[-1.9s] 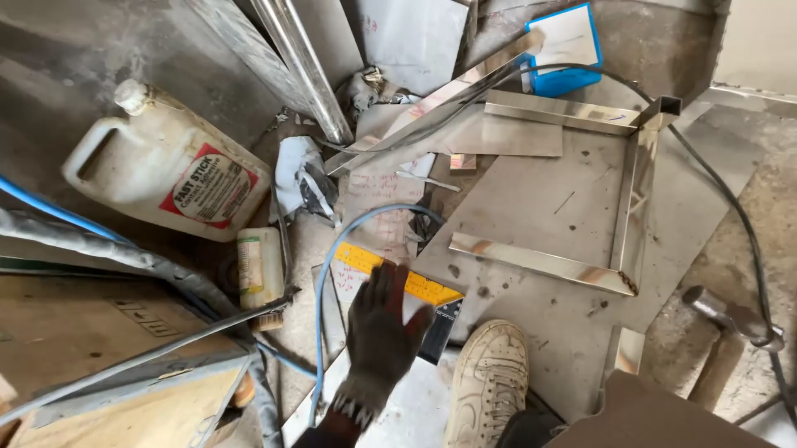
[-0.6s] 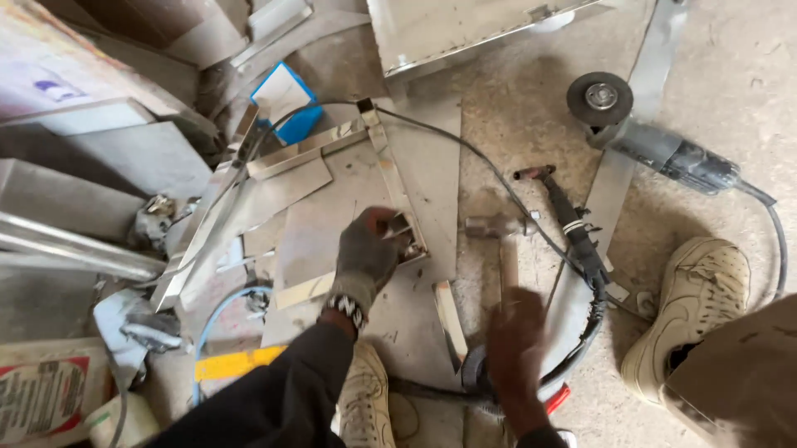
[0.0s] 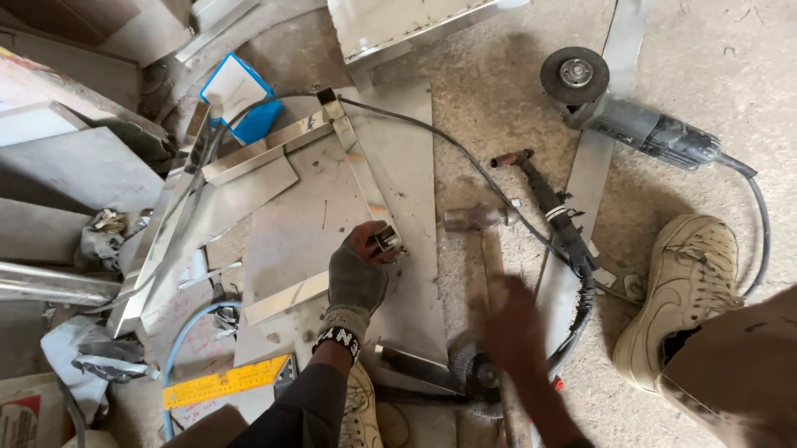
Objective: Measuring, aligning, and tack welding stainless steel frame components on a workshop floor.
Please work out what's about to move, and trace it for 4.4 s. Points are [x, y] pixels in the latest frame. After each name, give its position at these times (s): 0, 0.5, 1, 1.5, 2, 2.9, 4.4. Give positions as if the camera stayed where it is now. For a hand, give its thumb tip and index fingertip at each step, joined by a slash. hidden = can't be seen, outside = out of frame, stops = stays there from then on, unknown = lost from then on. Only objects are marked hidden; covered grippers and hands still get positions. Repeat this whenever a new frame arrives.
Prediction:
black TIG welding torch: [554, 209] [572, 202] [646, 250] [499, 259] [496, 237] [482, 243] [478, 254]
left hand: [380, 258]/[385, 224] [393, 257]/[390, 226] [389, 257]/[391, 224] [401, 249]/[387, 221] [409, 247]/[388, 222] [406, 257]/[384, 223] [416, 246]/[401, 238]
right hand: [477, 294]/[497, 285] [572, 215]/[570, 229] [655, 286]/[601, 277] [491, 254]/[499, 220] [481, 233]/[485, 206] [468, 237]/[472, 206] [470, 244]/[466, 220]

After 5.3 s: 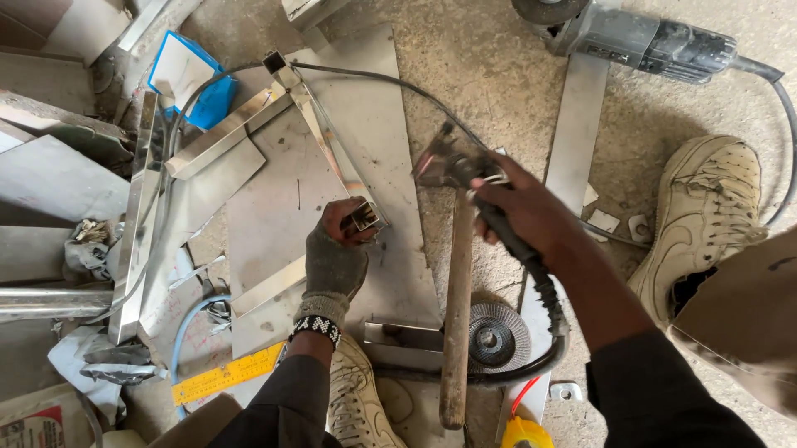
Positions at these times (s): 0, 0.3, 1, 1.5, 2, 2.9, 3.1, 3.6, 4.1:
yellow try square with black handle: [247, 368] [247, 368] [247, 368] [247, 368] [247, 368] [247, 368] [247, 368] [248, 353] [219, 376]
black TIG welding torch: [491, 193] [582, 175] [598, 200] stops
short square steel tube: [364, 218] [361, 218] [337, 224] [350, 222] [360, 221] stops
left hand: [377, 228]/[358, 205] [350, 251]/[364, 197] [339, 258]/[328, 194] [368, 231]/[362, 208] [282, 281]/[271, 253] [275, 379]/[215, 385] [283, 381]/[261, 367] [302, 376]/[269, 370] [270, 391]/[265, 376]
right hand: [477, 188]/[483, 156] [575, 173]/[570, 169] [473, 278]/[499, 262] [477, 286]/[491, 271] [396, 340]/[391, 322] [376, 334]/[372, 316] [351, 325]/[347, 311] [313, 353]/[317, 347] [252, 361]/[260, 337]

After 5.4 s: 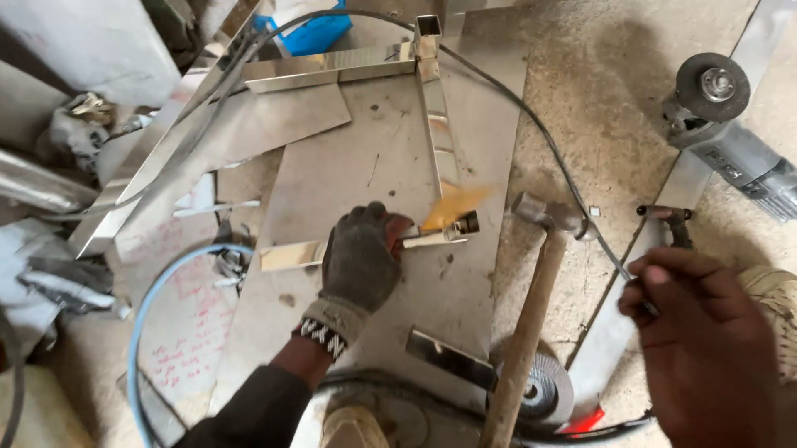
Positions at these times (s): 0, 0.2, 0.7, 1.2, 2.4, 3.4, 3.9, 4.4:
ball-peen hammer with wooden handle: [532, 314] [532, 314] [532, 314] [532, 314] [553, 342] [547, 357] [588, 347] [613, 359]
left hand: [388, 243]/[406, 229] [388, 250]/[411, 233] [395, 242]/[409, 235] [402, 241]/[407, 230] [382, 253]/[387, 229] [379, 246]/[385, 225] [377, 245]/[383, 225] [393, 239]/[399, 226]
right hand: [658, 278]/[658, 260] [593, 284]/[589, 268] [491, 253]/[504, 224] [522, 291]/[561, 278] [540, 264]/[528, 272] [519, 276]/[511, 291] [566, 258]/[552, 274] [575, 257]/[570, 265]

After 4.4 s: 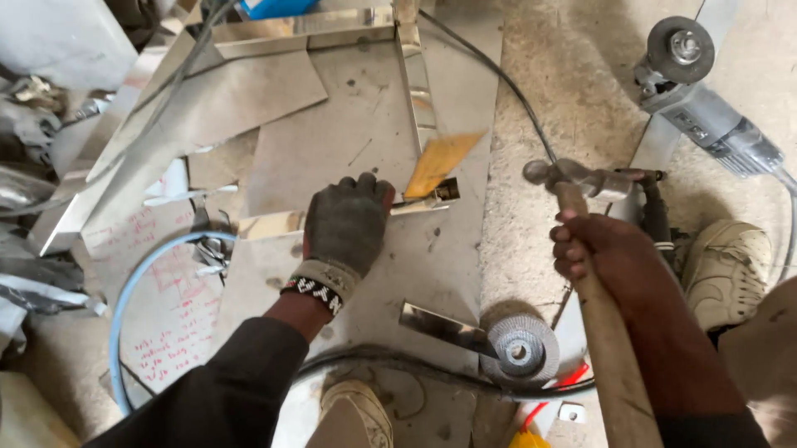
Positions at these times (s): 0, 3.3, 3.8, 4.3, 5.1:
yellow try square with black handle: [435, 171] [437, 171] [432, 189] [352, 53] [287, 95]
ball-peen hammer with wooden handle: [600, 311] hidden hidden [518, 280] [549, 264]
left hand: [383, 212]/[387, 199] [428, 55]/[445, 48] [431, 63]/[449, 59] [388, 97]/[392, 91] [312, 265]/[335, 214]

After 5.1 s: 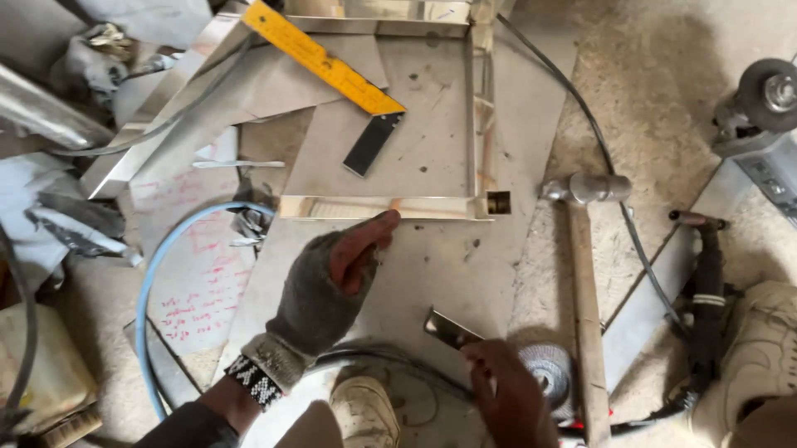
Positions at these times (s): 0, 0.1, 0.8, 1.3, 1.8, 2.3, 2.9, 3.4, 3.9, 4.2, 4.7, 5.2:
black TIG welding torch: [709, 296] [709, 296] [709, 296] [709, 296] [722, 296] [735, 296] [620, 245] [492, 188] [497, 202] [505, 204] [504, 205] [497, 210]
thin short filler wire: hidden hidden hidden [327, 192] [390, 224] hidden hidden hidden [439, 219] [445, 217] [447, 216] hidden
left hand: [354, 264]/[387, 218] [326, 249]/[330, 210] [301, 206]/[302, 181] [282, 205]/[286, 181] [362, 216]/[363, 209] [415, 209]/[422, 198] [433, 224]/[435, 217] [432, 226]/[436, 222] [441, 225]/[442, 220] [446, 224]/[448, 215] [446, 226]/[425, 204] [374, 202]/[400, 189]
right hand: [486, 368]/[472, 354] [469, 362]/[462, 351] [407, 178]/[400, 155] [340, 186]/[342, 175] [618, 202]/[633, 222] [712, 304]/[717, 310] unknown

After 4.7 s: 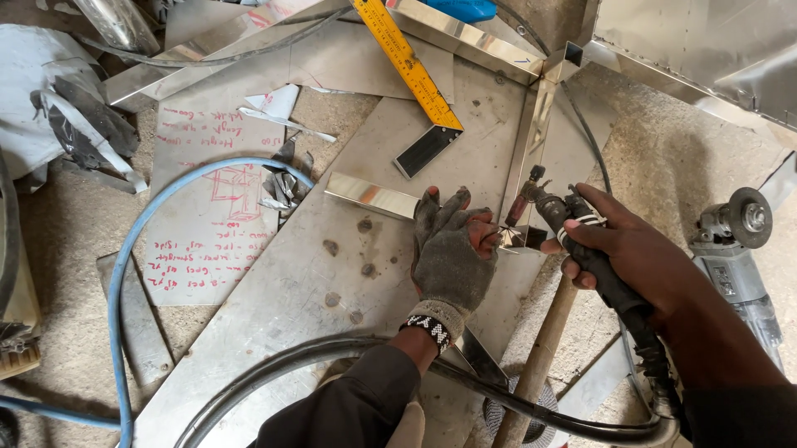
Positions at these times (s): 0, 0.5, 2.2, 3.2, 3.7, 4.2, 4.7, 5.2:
black TIG welding torch: [588, 239] [587, 241] [584, 238] [588, 235] [587, 235] [589, 235] [614, 243] [715, 304]
left hand: [489, 242]/[477, 216] [437, 199]/[462, 194] [493, 237]/[496, 233] [496, 239]/[499, 229] [482, 232]/[477, 215] [491, 242]/[496, 236] [490, 245]/[491, 234] [552, 251]/[548, 240]
right hand: [571, 229]/[574, 185] [563, 231]/[550, 196] [563, 231]/[566, 184] [569, 231]/[570, 184] [565, 227]/[557, 188] [563, 228]/[555, 190] [601, 239]/[602, 180] [679, 289]/[675, 256]

